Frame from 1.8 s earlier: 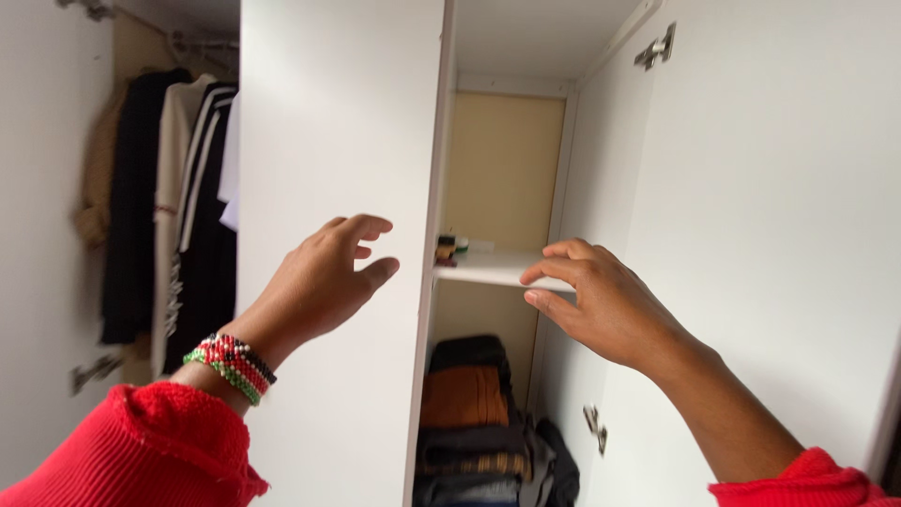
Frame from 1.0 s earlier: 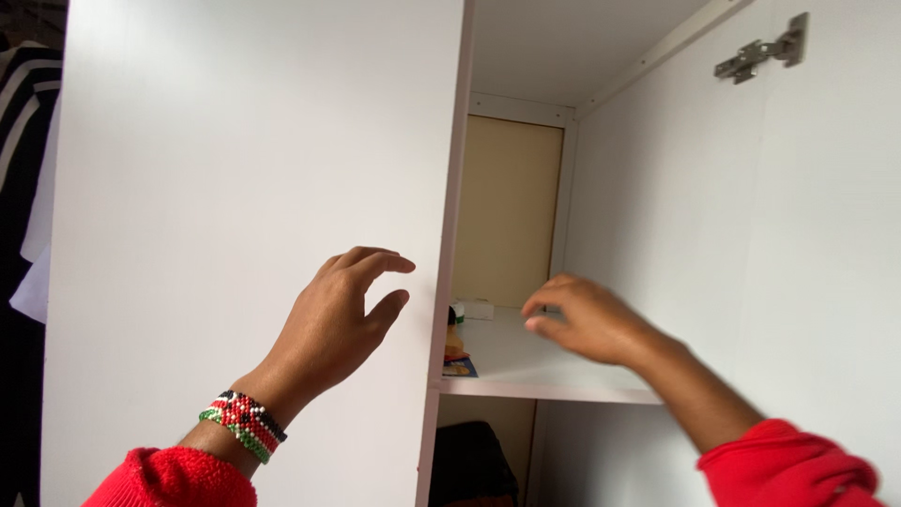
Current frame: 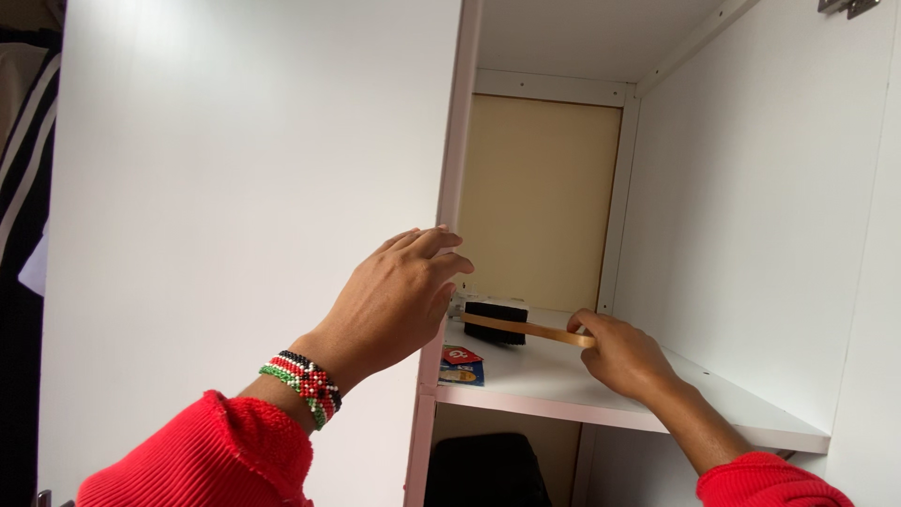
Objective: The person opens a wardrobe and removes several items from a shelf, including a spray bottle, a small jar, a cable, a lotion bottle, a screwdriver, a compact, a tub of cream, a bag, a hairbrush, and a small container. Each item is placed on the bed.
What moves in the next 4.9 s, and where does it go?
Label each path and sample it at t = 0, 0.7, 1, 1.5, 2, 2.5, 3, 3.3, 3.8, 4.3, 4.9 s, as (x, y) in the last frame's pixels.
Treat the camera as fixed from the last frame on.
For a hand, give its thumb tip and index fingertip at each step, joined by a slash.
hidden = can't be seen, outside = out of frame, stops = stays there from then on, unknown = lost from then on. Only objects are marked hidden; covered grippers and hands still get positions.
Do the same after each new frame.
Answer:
wooden hairbrush with black bristles: (515, 325) (572, 258) (699, 314) outside hidden hidden hidden hidden hidden hidden hidden
left hand: (447, 281)/(465, 272) (435, 285)/(455, 289) (542, 343)/(562, 329) (762, 435)/(656, 399) unknown
right hand: (594, 354)/(576, 333) (580, 318)/(587, 316) (709, 396)/(706, 386) outside unknown

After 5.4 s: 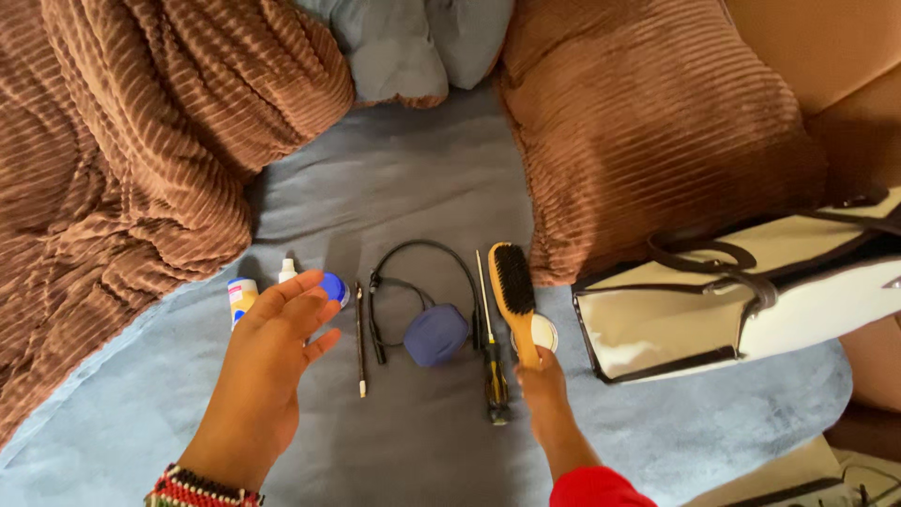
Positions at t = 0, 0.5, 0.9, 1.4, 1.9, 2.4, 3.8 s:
left hand: (316, 295)/(324, 281) (230, 335)/(264, 306) outside unknown
right hand: (517, 367)/(522, 349) (463, 307)/(478, 280) outside unknown

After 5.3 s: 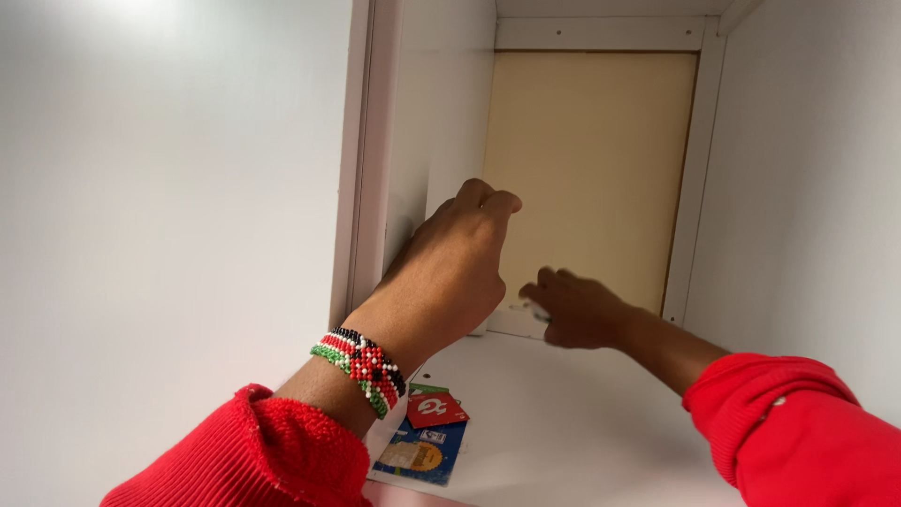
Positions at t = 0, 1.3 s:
small green jar with white lid: (539, 310) (578, 275)
left hand: (465, 268)/(504, 211) (476, 283)/(466, 264)
right hand: (557, 333)/(527, 298) (588, 302)/(573, 260)

